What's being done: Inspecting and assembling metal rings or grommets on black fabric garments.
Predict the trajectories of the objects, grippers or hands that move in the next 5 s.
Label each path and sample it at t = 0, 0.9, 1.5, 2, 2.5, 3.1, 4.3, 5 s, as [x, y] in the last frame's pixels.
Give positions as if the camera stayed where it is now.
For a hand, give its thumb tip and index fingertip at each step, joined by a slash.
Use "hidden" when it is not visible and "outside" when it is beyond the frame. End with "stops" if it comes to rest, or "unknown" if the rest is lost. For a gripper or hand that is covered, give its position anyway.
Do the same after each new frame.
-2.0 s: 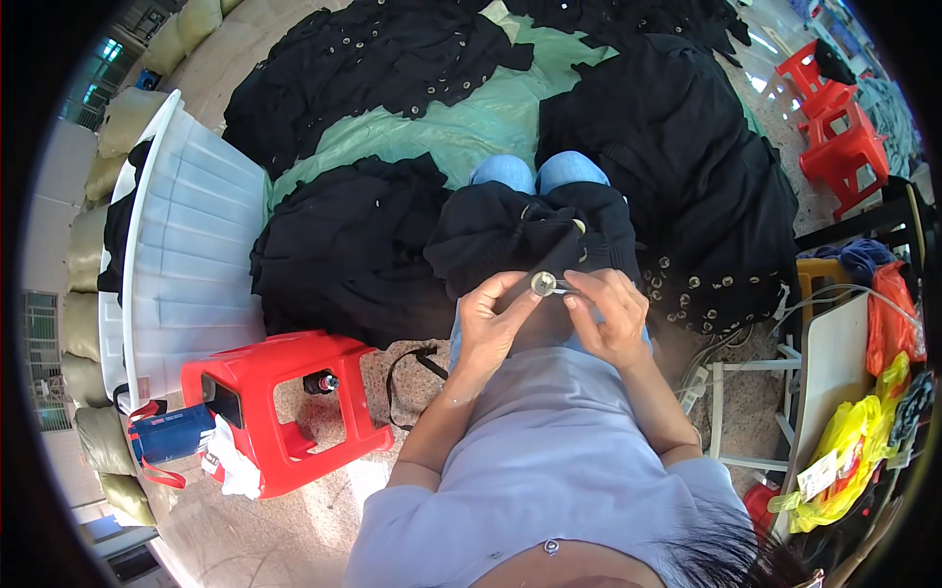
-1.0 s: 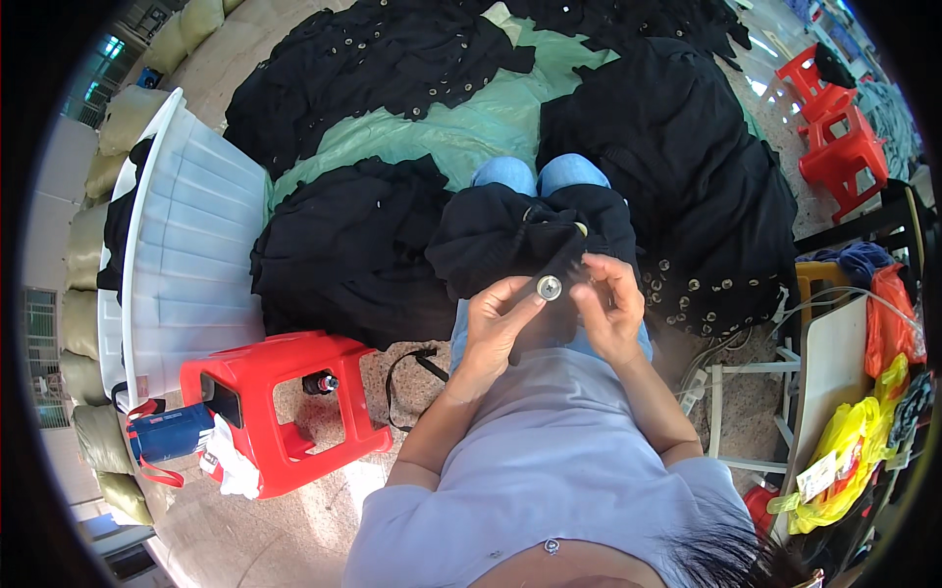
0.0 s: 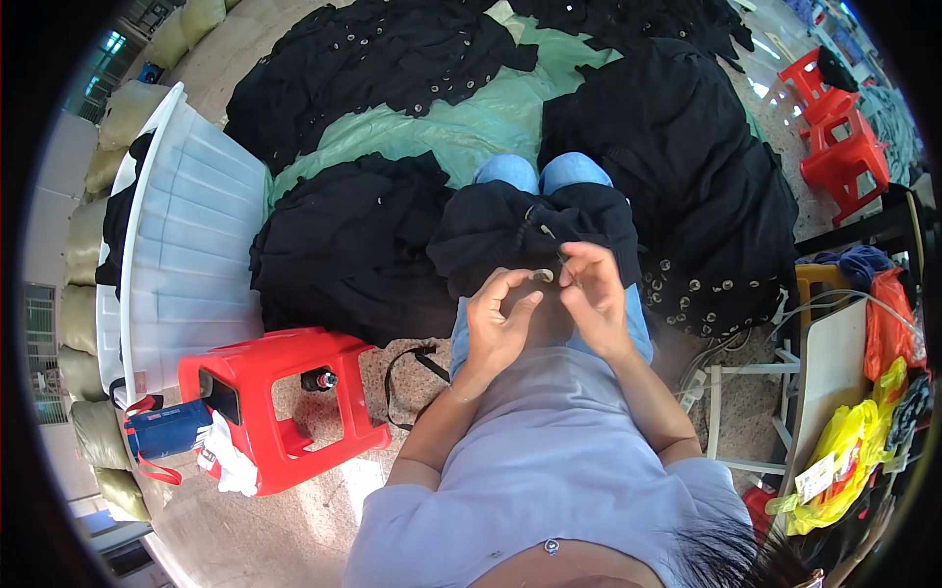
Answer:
small thread snips: [565, 265] [560, 287] [558, 290] [568, 281] [617, 239] [618, 257] [582, 278] [563, 285]
left hand: [535, 294]/[533, 276] [536, 294]/[532, 277] [539, 295]/[533, 277] [539, 294]/[533, 279] [553, 310]/[545, 283] [529, 287]/[542, 285] [538, 306]/[549, 287] [531, 293]/[535, 275]
right hand: [565, 279]/[565, 266] [559, 292]/[569, 281] [555, 296]/[564, 284] [563, 284]/[567, 274] [600, 236]/[598, 235] [599, 252]/[604, 239] [561, 288]/[559, 285] [564, 291]/[571, 283]

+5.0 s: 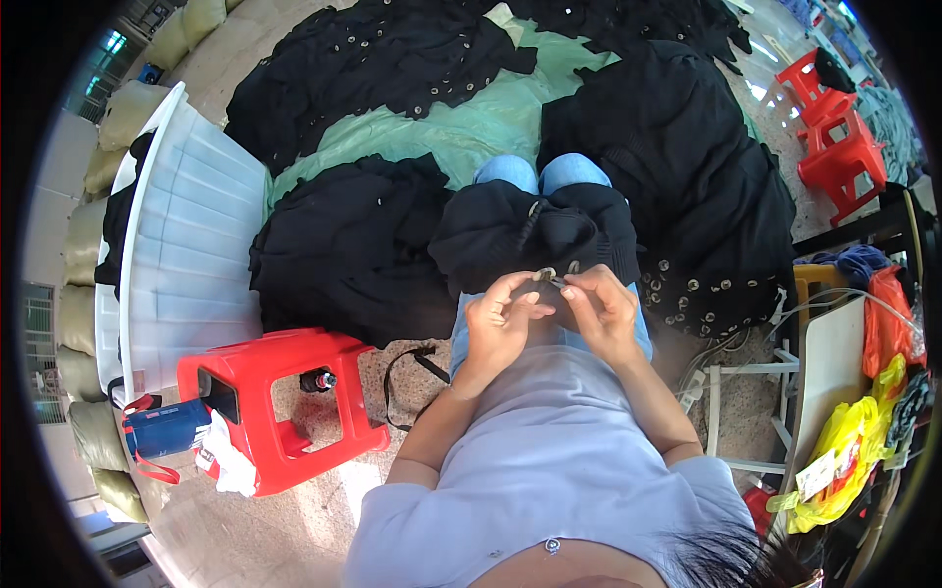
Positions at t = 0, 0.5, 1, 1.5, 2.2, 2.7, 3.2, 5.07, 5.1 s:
black buttoned cardigan: [531, 238] [531, 239] [530, 238] [530, 238] [531, 239] [578, 237] [554, 246] [619, 216] [626, 217]
small thread snips: [562, 284] [561, 285] [561, 288] [561, 288] [583, 270] [794, 260] [568, 191] [856, 117] [862, 124]
left hand: [531, 292]/[535, 274] [533, 296]/[537, 278] [530, 293]/[538, 277] [528, 294]/[538, 277] [530, 294]/[539, 276] [560, 331]/[566, 309] [513, 250]/[480, 230] [523, 259]/[518, 229] [527, 261]/[524, 228]
right hand: [564, 290]/[570, 282] [560, 290]/[570, 282] [557, 297]/[573, 285] [556, 297]/[570, 286] [578, 276]/[584, 264] [776, 251]/[777, 245] [579, 197]/[557, 172] [846, 106]/[852, 92] [851, 111]/[857, 97]

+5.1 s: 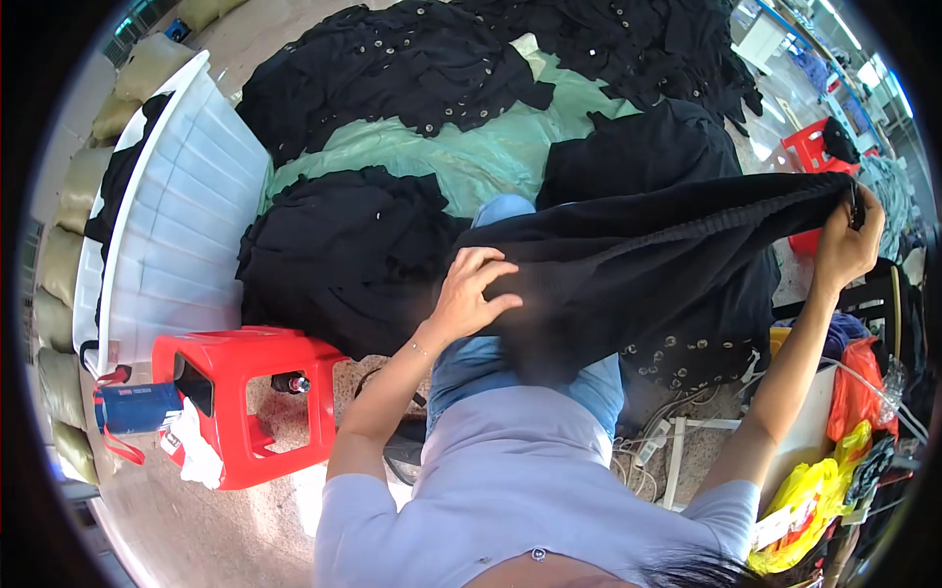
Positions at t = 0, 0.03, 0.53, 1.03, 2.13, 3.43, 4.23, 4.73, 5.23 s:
black buttoned cardigan: [611, 272] [618, 273] [623, 242] [824, 133] [676, 213] [677, 234] stops
black buttoned cardigan: [343, 256] [343, 256] [343, 256] [343, 256] [343, 256] [363, 297] [370, 285] [353, 235] [558, 48]
small thread snips: [855, 207] [860, 213] hidden hidden [649, 404] hidden hidden hidden [706, 143]
left hand: [514, 302]/[514, 273] [517, 304]/[519, 272] [467, 134]/[479, 128] unknown

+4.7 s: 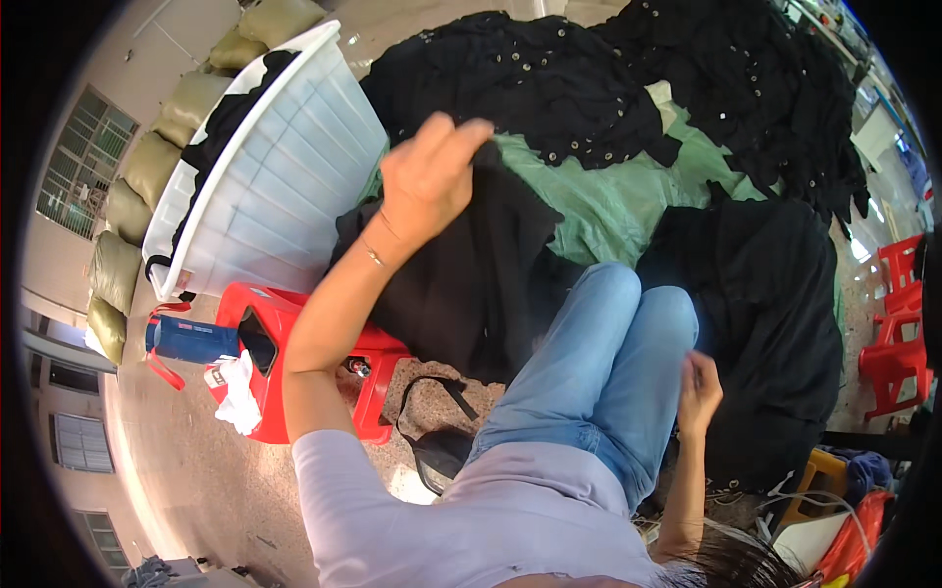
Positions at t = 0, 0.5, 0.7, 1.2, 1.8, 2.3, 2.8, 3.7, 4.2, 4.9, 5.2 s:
black buttoned cardigan: [456, 265] [690, 120] [710, 239] [606, 377] [596, 373] [613, 378] [625, 410] [626, 394] [631, 390] stops
small thread snips: hidden [816, 281] [782, 397] hidden hidden hidden hidden [613, 393] [616, 384] [619, 371] [625, 361]
right hand: [684, 364]/[687, 355] [772, 257]/[855, 225] [767, 371]/[791, 366] [703, 462]/[706, 457] [687, 391]/[692, 378] [676, 426]/[685, 424] [638, 349]/[638, 314] [614, 378]/[605, 364] [605, 370]/[608, 369] [605, 375]/[614, 374] [625, 372]/[626, 356]

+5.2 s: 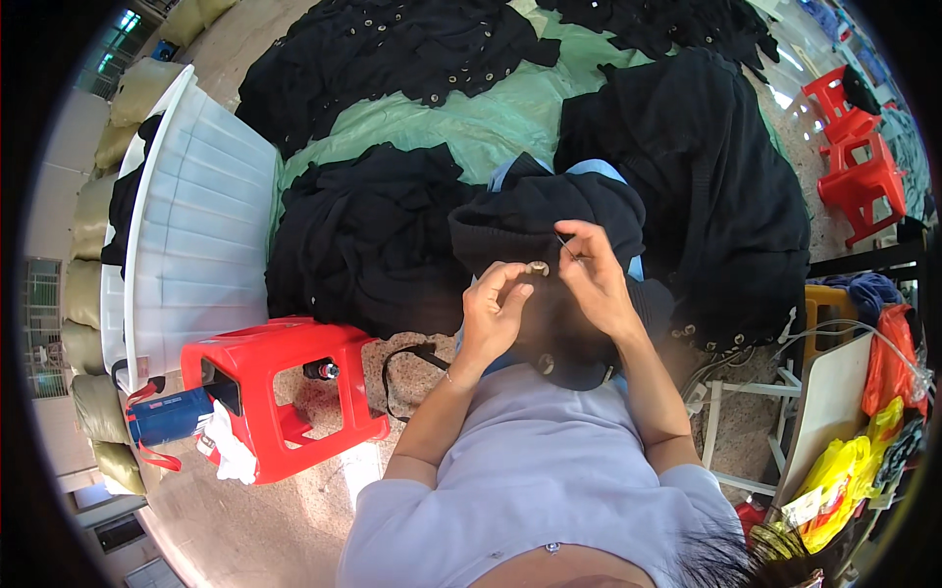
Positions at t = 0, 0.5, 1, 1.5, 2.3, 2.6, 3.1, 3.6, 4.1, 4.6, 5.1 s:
small thread snips: [565, 247] [558, 280] [557, 283] [587, 266] [629, 251] [579, 299] [581, 287] [572, 266] [564, 282] stops
right hand: [568, 257]/[564, 242] [564, 287]/[572, 275] [560, 289]/[567, 278] [580, 271]/[576, 257] [614, 247]/[627, 229] [579, 297]/[578, 271] [573, 284]/[572, 272] [580, 271]/[575, 259] [567, 289]/[574, 278] stops

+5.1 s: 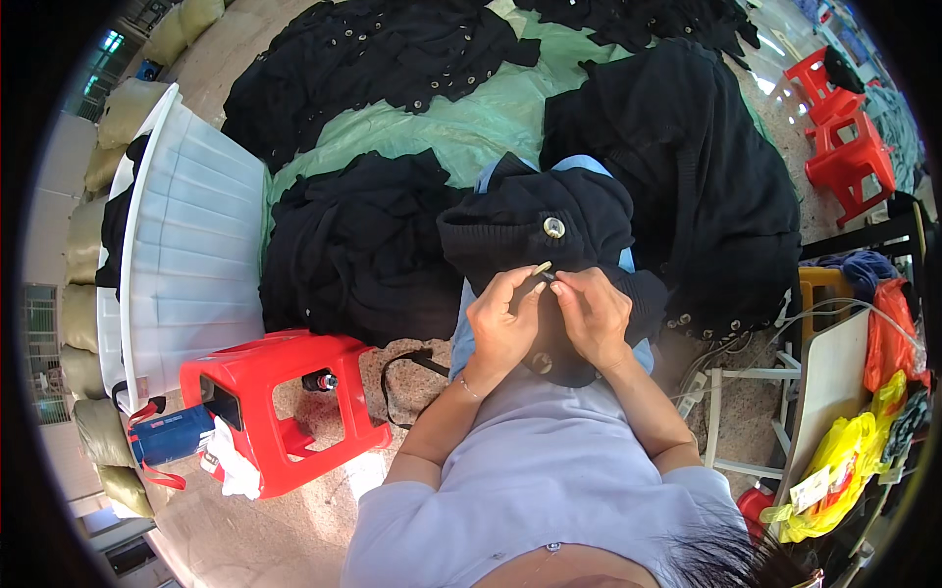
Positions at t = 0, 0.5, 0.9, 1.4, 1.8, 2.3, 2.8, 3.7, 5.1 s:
small thread snips: [555, 279] [584, 257] [594, 247] [606, 236] [582, 271] [565, 285] [567, 277] [580, 275] [553, 282]
left hand: [537, 283]/[531, 269] [532, 280]/[527, 266] [551, 293]/[533, 254] [538, 295]/[544, 280] [544, 292]/[545, 284] [543, 289]/[541, 286] [541, 291]/[541, 286] [538, 288]/[532, 271] unknown
right hand: [557, 286]/[564, 277] [580, 264]/[580, 244] [564, 251]/[566, 251] [588, 225]/[590, 215] [566, 289]/[575, 260] [555, 289]/[567, 278] [562, 290]/[574, 261] [551, 273]/[552, 267] [554, 289]/[565, 278]

